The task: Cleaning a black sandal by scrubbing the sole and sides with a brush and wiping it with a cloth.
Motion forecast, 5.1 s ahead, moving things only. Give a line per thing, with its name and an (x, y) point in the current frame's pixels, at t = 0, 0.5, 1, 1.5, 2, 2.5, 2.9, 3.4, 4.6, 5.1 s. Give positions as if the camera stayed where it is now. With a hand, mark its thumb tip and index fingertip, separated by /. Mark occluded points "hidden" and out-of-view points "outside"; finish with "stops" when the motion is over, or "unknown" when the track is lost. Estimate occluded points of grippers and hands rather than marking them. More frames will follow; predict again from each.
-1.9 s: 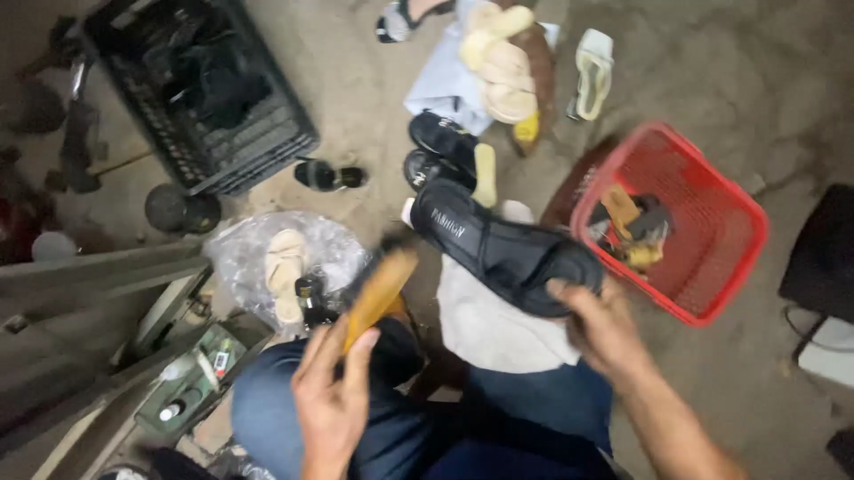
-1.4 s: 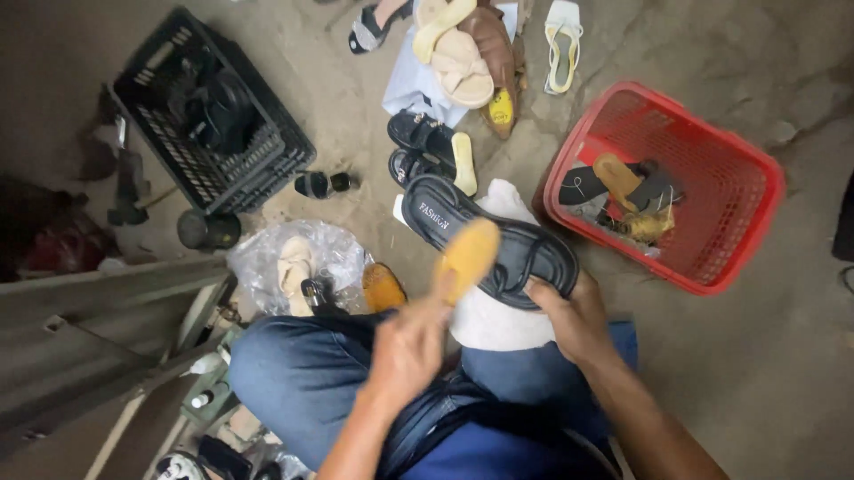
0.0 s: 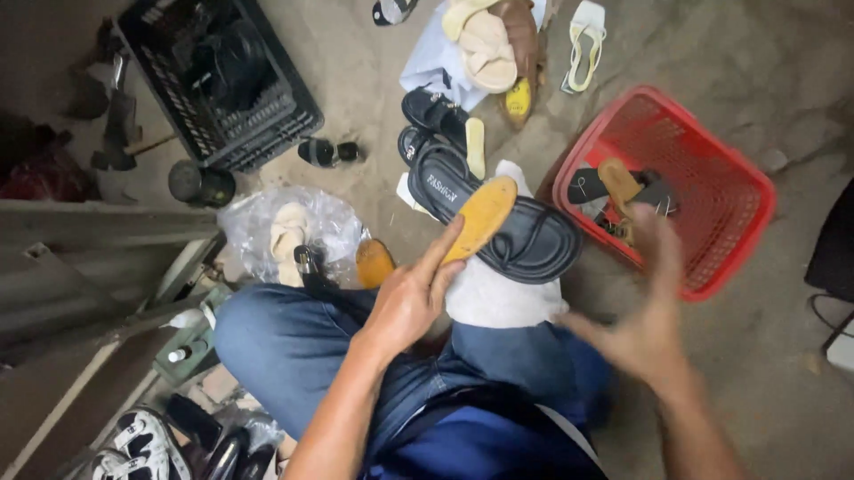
black strappy sandal: (500, 224) (512, 212) (515, 213) (521, 227) (533, 261) (551, 267) (554, 275) (555, 252) (466, 148) (470, 118)
yellow wooden shoe brush: (478, 220) (512, 239) (493, 205) (545, 265) (448, 217) (446, 213) (489, 251) (468, 216) (360, 110) (478, 227)
left hand: (459, 269)/(460, 220) (486, 280)/(492, 246) (475, 243)/(474, 214) (515, 307)/(518, 269) (431, 258)/(426, 225) (428, 250)/(428, 219) (460, 297)/(469, 293) (444, 252)/(454, 226) (374, 173)/(342, 142) (470, 273)/(454, 244)
right hand: (559, 316)/(654, 218) (491, 278)/(567, 201) (492, 272)/(562, 186) (567, 267)/(561, 237) (539, 297)/(557, 254) (556, 315)/(581, 265) (561, 310)/(592, 266) (584, 290)/(615, 245) (517, 197)/(503, 174) (533, 156)/(527, 146)

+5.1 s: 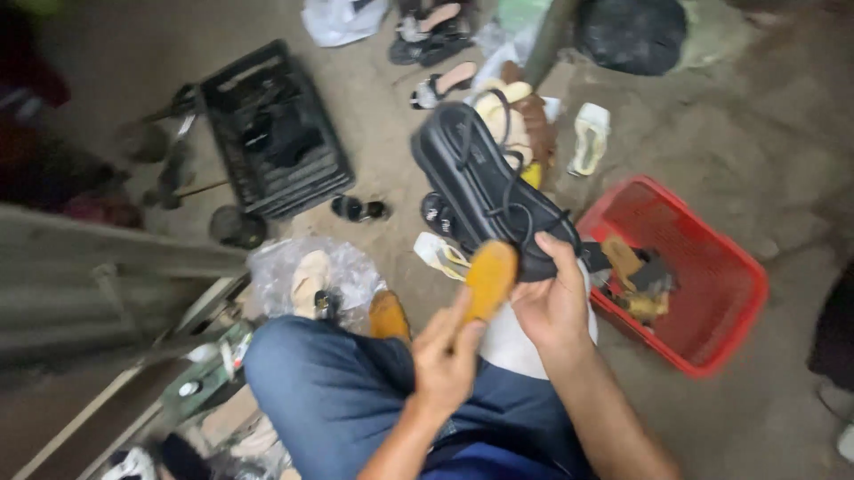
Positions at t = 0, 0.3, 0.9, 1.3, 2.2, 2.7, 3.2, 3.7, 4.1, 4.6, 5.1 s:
black strappy sandal: (491, 193) (514, 214) (520, 237) (524, 217) (494, 237) (460, 257) (513, 210) (491, 225) (510, 238) (496, 255) (508, 262)
yellow wooden shoe brush: (488, 283) (415, 231) (448, 235) (445, 256) (453, 280) (443, 278) (469, 331) (482, 283) (473, 387) (460, 324) (454, 348)
left hand: (478, 322)/(467, 295) (401, 288)/(389, 249) (431, 283)/(434, 255) (428, 299)/(428, 269) (435, 330)/(425, 291) (428, 320)/(419, 287) (457, 373)/(450, 339) (467, 326)/(457, 293) (455, 417)/(451, 386) (441, 366)/(437, 331) (439, 386)/(433, 350)
right hand: (539, 229)/(534, 220) (639, 278)/(533, 208) (567, 215)/(511, 200) (567, 200)/(500, 186) (534, 220)/(465, 213) (486, 225)/(439, 236) (527, 204)/(549, 181) (509, 221)/(500, 202) (558, 215)/(474, 214) (539, 237)/(488, 228) (548, 247)/(477, 235)

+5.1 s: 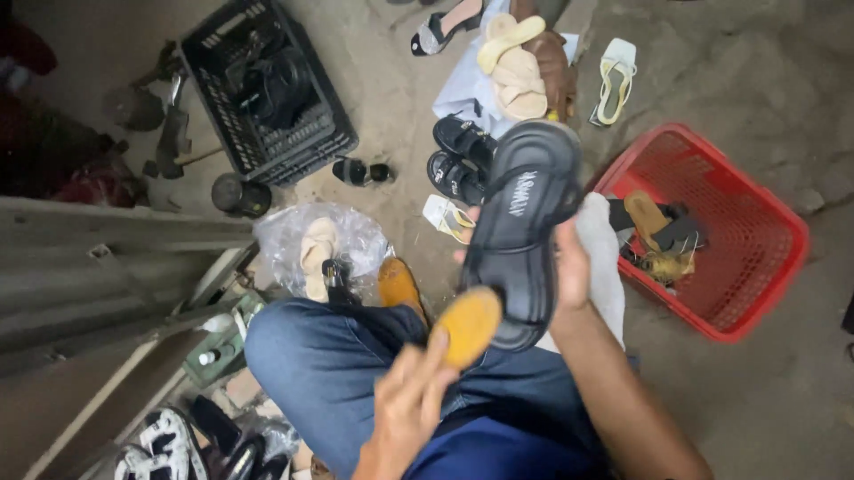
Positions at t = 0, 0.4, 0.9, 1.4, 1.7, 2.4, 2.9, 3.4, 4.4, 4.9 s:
black strappy sandal: (520, 235) (488, 289) (505, 272) (497, 265) (511, 271) (530, 290) (517, 207) (509, 184) (491, 201) (547, 197)
yellow wooden shoe brush: (464, 329) (444, 248) (465, 278) (478, 259) (488, 283) (436, 248) (435, 291) (429, 243) (463, 281) (422, 327)
left hand: (450, 367)/(441, 334) (429, 292)/(420, 261) (446, 321)/(438, 289) (458, 301)/(452, 269) (455, 324)/(457, 285) (402, 288)/(417, 249) (414, 328)/(418, 297) (418, 284)/(419, 256) (451, 333)/(438, 296) (410, 371)/(401, 336)
right hand: (566, 216)/(484, 205) (521, 258)/(472, 254) (529, 245)/(490, 255) (491, 281)/(497, 231) (514, 287)/(517, 231) (556, 275)/(519, 252) (554, 173)/(489, 160) (536, 150)/(491, 141) (527, 191)/(470, 185) (595, 181)/(523, 158)

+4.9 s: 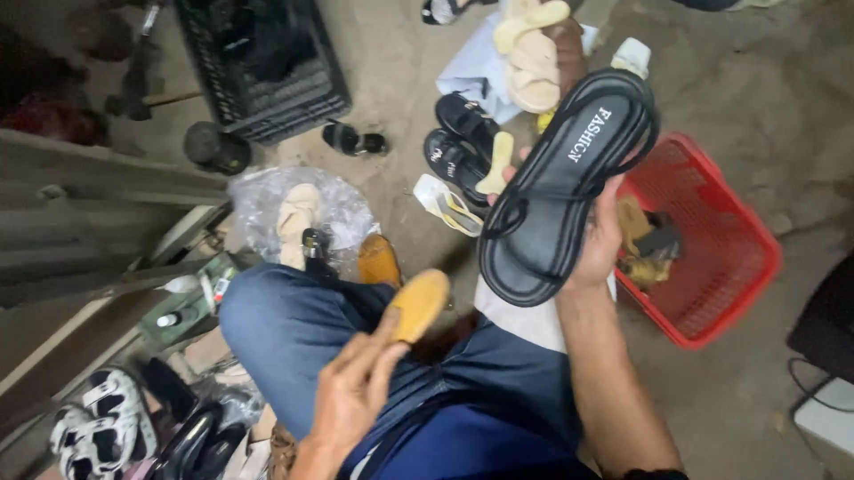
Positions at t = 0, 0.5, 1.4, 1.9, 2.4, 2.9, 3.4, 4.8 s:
black strappy sandal: (563, 187) (562, 199) (505, 276) (486, 300) (484, 307) (498, 321) (511, 322) (501, 188)
yellow wooden shoe brush: (415, 309) (460, 335) (466, 308) (451, 273) (450, 280) (447, 251) (454, 262) (409, 259)
left hand: (399, 353)/(393, 317) (437, 376)/(434, 338) (448, 348)/(444, 308) (432, 315)/(430, 287) (434, 324)/(424, 286) (432, 297)/(421, 260) (416, 303)/(428, 305) (395, 284)/(395, 251)
right hand: (616, 176)/(543, 143) (613, 197)/(543, 155) (538, 242)/(471, 248) (497, 260)/(459, 264) (495, 265)/(454, 273) (511, 282)/(489, 276) (501, 285)/(490, 257) (550, 173)/(502, 157)

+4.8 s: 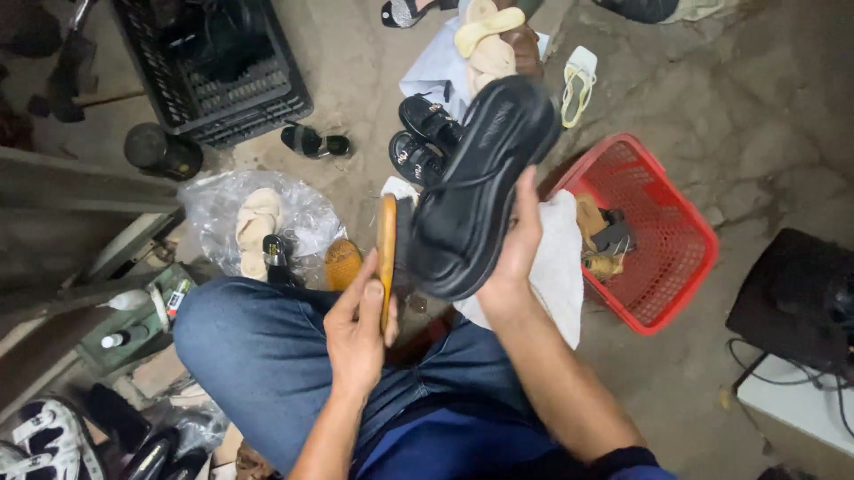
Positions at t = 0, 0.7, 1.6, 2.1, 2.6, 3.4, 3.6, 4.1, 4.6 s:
black strappy sandal: (480, 187) (457, 223) (584, 265) (572, 283) (574, 287) (563, 285) (565, 279) (554, 265) (558, 266)
yellow wooden shoe brush: (388, 260) (452, 234) (536, 327) (448, 287) (524, 188) (535, 160) (533, 231) (522, 227) (516, 288)
left hand: (374, 285)/(373, 252) (436, 279)/(429, 240) (507, 348)/(524, 311) (435, 316)/(425, 267) (511, 219)/(504, 174) (515, 193)/(521, 145) (517, 258)/(516, 217) (498, 260)/(500, 220) (483, 309)/(494, 285)
right hand: (528, 172)/(480, 157) (483, 227)/(479, 199) (663, 239)/(613, 197) (629, 183)/(567, 196) (634, 163)/(556, 180) (603, 175)/(552, 197) (623, 174)/(565, 196) (603, 152)/(539, 169) (594, 157)/(535, 171)

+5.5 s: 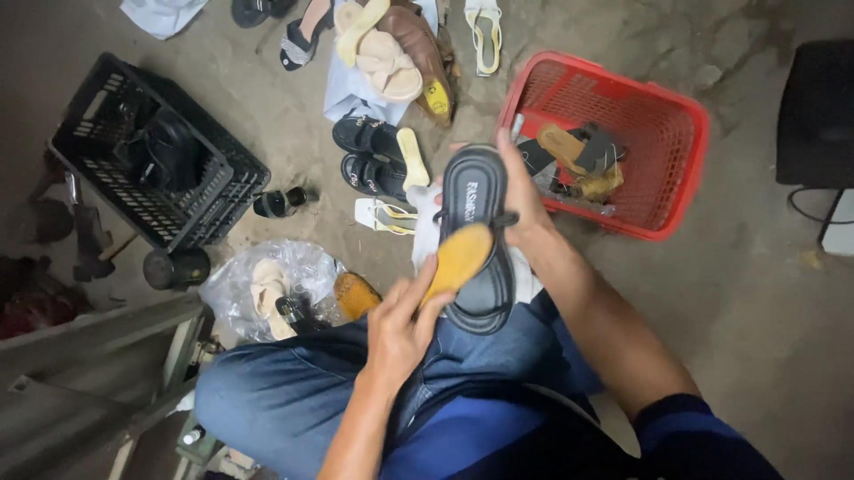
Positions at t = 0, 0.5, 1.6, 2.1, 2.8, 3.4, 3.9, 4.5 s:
black strappy sandal: (478, 237) (476, 217) (487, 206) (485, 209) (487, 213) (489, 206) (480, 191) (455, 253)
yellow wooden shoe brush: (455, 264) (358, 258) (450, 265) (451, 300) (411, 275) (409, 298) (365, 254) (504, 336)
left hand: (448, 290)/(432, 256) (362, 287)/(340, 260) (443, 296)/(430, 262) (447, 332)/(426, 297) (406, 309)/(394, 278) (405, 331)/(393, 298) (353, 286)/(362, 260) (483, 374)/(469, 340)
right hand: (495, 134)/(442, 148) (516, 108)/(464, 131) (593, 135)/(531, 118) (570, 134)/(504, 132) (546, 131)/(492, 139) (537, 122)/(498, 141) (543, 204)/(577, 128) (493, 339)/(533, 261)

